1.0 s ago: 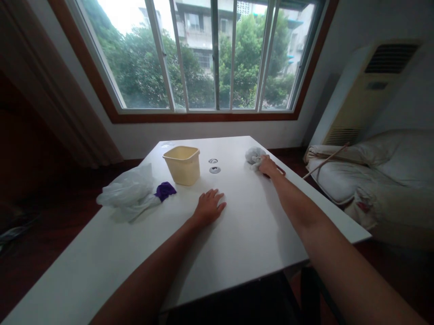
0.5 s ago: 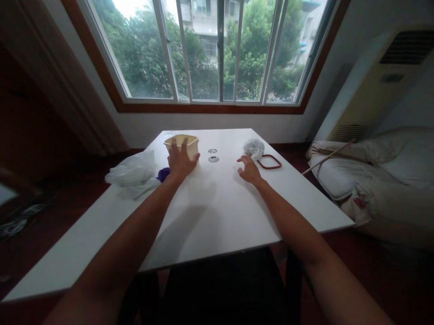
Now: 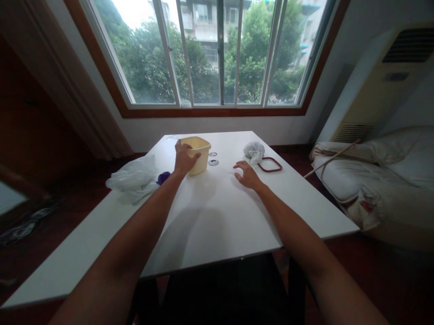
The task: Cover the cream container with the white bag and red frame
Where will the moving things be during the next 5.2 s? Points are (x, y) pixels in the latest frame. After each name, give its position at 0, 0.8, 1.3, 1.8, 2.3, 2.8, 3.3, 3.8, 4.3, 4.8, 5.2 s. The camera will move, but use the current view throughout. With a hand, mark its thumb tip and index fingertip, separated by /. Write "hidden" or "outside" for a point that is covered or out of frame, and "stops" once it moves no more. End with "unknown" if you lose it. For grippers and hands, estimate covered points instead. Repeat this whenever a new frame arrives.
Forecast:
cream plastic container: (195, 154) (222, 161) (217, 158) (217, 158) (217, 158) (217, 158) (217, 158) (217, 158) (217, 158) (217, 158) (207, 162)
purple cloth: (163, 178) (163, 178) (163, 178) (189, 183) (217, 188) (217, 187) (216, 186) (217, 183) (218, 183) (217, 176) (212, 189)
left hand: (200, 154)/(192, 149) (217, 176)/(213, 173) (205, 167)/(196, 155) unknown
right hand: (236, 174)/(233, 169) (231, 170)/(234, 153) (230, 170)/(234, 155) (219, 182)/(216, 173) (216, 179)/(217, 180) (220, 173)/(223, 181) (221, 181)/(221, 167) (223, 179)/(222, 175) (224, 172)/(226, 174) (221, 165)/(219, 165) (217, 177)/(216, 177)

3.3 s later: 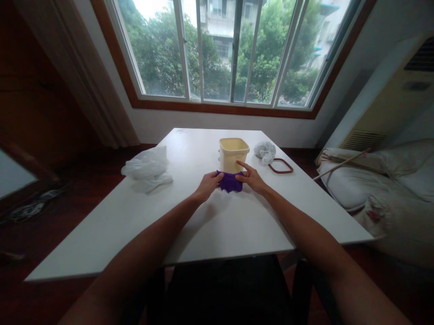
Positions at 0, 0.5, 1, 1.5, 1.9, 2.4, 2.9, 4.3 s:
cream plastic container: (233, 154) (233, 154) (233, 154) (233, 154) (223, 158) (222, 163) (228, 171) (236, 177)
purple cloth: (231, 182) (231, 179) (234, 179) (232, 172) (228, 184) (229, 192) (253, 163) (235, 187)
left hand: (226, 174)/(225, 175) (222, 175)/(224, 174) (230, 179)/(228, 177) (225, 174)/(222, 169) (221, 179)/(204, 154) (222, 181)/(204, 153) (224, 185)/(221, 160) (230, 193)/(230, 167)
right hand: (236, 178)/(235, 164) (237, 175)/(236, 171) (240, 169)/(241, 171) (237, 162)/(235, 161) (234, 173)/(233, 173) (233, 180)/(234, 180) (248, 164)/(248, 165) (235, 195)/(230, 194)

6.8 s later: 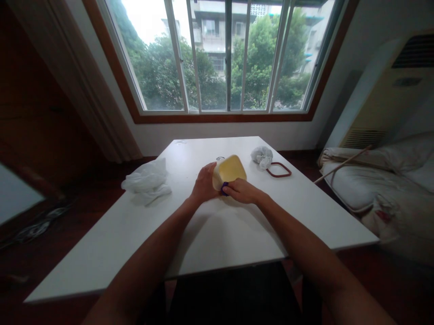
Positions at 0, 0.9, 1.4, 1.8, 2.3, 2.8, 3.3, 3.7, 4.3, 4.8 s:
cream plastic container: (229, 173) (231, 181) (232, 182) (232, 182) (233, 178) (230, 175) (225, 173) (228, 178) (229, 181) (237, 185)
purple cloth: (225, 188) (235, 177) (235, 180) (236, 180) (229, 179) (229, 188) (228, 184) (231, 182) (233, 177) (233, 181)
left hand: (225, 189)/(217, 164) (231, 194)/(227, 170) (232, 195)/(229, 170) (231, 195)/(229, 170) (228, 191)/(225, 167) (223, 191)/(218, 164) (222, 189)/(214, 162) (224, 192)/(219, 165) (225, 194)/(224, 168) (232, 199)/(233, 172)
right hand: (223, 189)/(227, 196) (234, 164)/(225, 167) (240, 159)/(220, 166) (244, 159)/(221, 166) (225, 186)/(222, 189) (219, 208)/(223, 199) (221, 204)/(223, 187) (218, 204)/(222, 198) (230, 183)/(225, 177) (229, 184)/(225, 179)

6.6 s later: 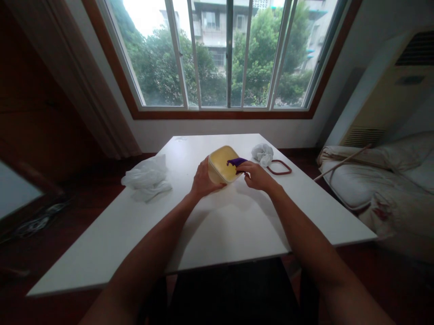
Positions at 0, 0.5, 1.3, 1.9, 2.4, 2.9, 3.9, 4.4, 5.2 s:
cream plastic container: (224, 166) (222, 167) (219, 169) (221, 166) (223, 165) (223, 156) stops
purple cloth: (237, 162) (255, 164) (250, 168) stops
large loose white plastic bag: (147, 177) (147, 177) (147, 177) (147, 177) (147, 177) (147, 177) (174, 183) (197, 178) (220, 173)
left hand: (225, 184)/(209, 157) (224, 185)/(208, 158) (226, 189)/(205, 158) (222, 180)/(211, 160) (220, 178)/(215, 164) (223, 182)/(221, 175) (212, 184)/(218, 183) (230, 195)/(232, 174) (195, 174)/(195, 170)
right hand: (247, 176)/(234, 171) (261, 165)/(255, 162) (239, 179)/(237, 169) (232, 180)/(233, 173) (234, 175)/(236, 167) (234, 175)/(238, 178) (227, 190)/(225, 180) (227, 184)/(226, 177) (252, 163)/(250, 163)

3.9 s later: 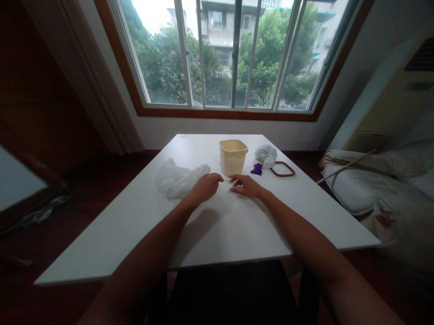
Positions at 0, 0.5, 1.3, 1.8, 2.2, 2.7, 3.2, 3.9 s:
large loose white plastic bag: (181, 180) (204, 176) (226, 172) (224, 169) (224, 181) (224, 177) (223, 180) (223, 176)
left hand: (216, 182)/(222, 182) (234, 195)/(238, 174) (199, 172)/(199, 168) (187, 169)/(189, 164) (191, 173)/(197, 165) (188, 175)/(189, 170) (195, 168)/(194, 166) (206, 174)/(206, 164)
right hand: (231, 190)/(228, 179) (231, 183)/(230, 177) (256, 164)/(254, 163) (267, 161)/(266, 160) (251, 170)/(253, 168) (259, 175)/(256, 170) (254, 174)/(251, 173) (243, 180)/(238, 171)

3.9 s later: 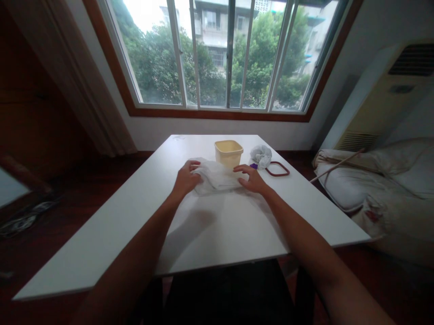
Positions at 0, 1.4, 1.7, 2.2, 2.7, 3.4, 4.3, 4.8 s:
large loose white plastic bag: (217, 177) (215, 175) (216, 176) (220, 172) (210, 183) (215, 178) (219, 188) (217, 190)
left hand: (201, 175)/(201, 164) (197, 165)/(192, 160) (205, 184)/(201, 173) (183, 160)/(182, 161) (180, 175)/(178, 173) (200, 195)/(194, 176) (210, 194)/(204, 175) (195, 183)/(192, 179)
right hand: (239, 180)/(233, 171) (244, 167)/(242, 164) (228, 183)/(230, 182) (261, 157)/(262, 156) (251, 173)/(250, 159) (248, 176)/(246, 167) (232, 197)/(231, 178) (240, 195)/(242, 178)

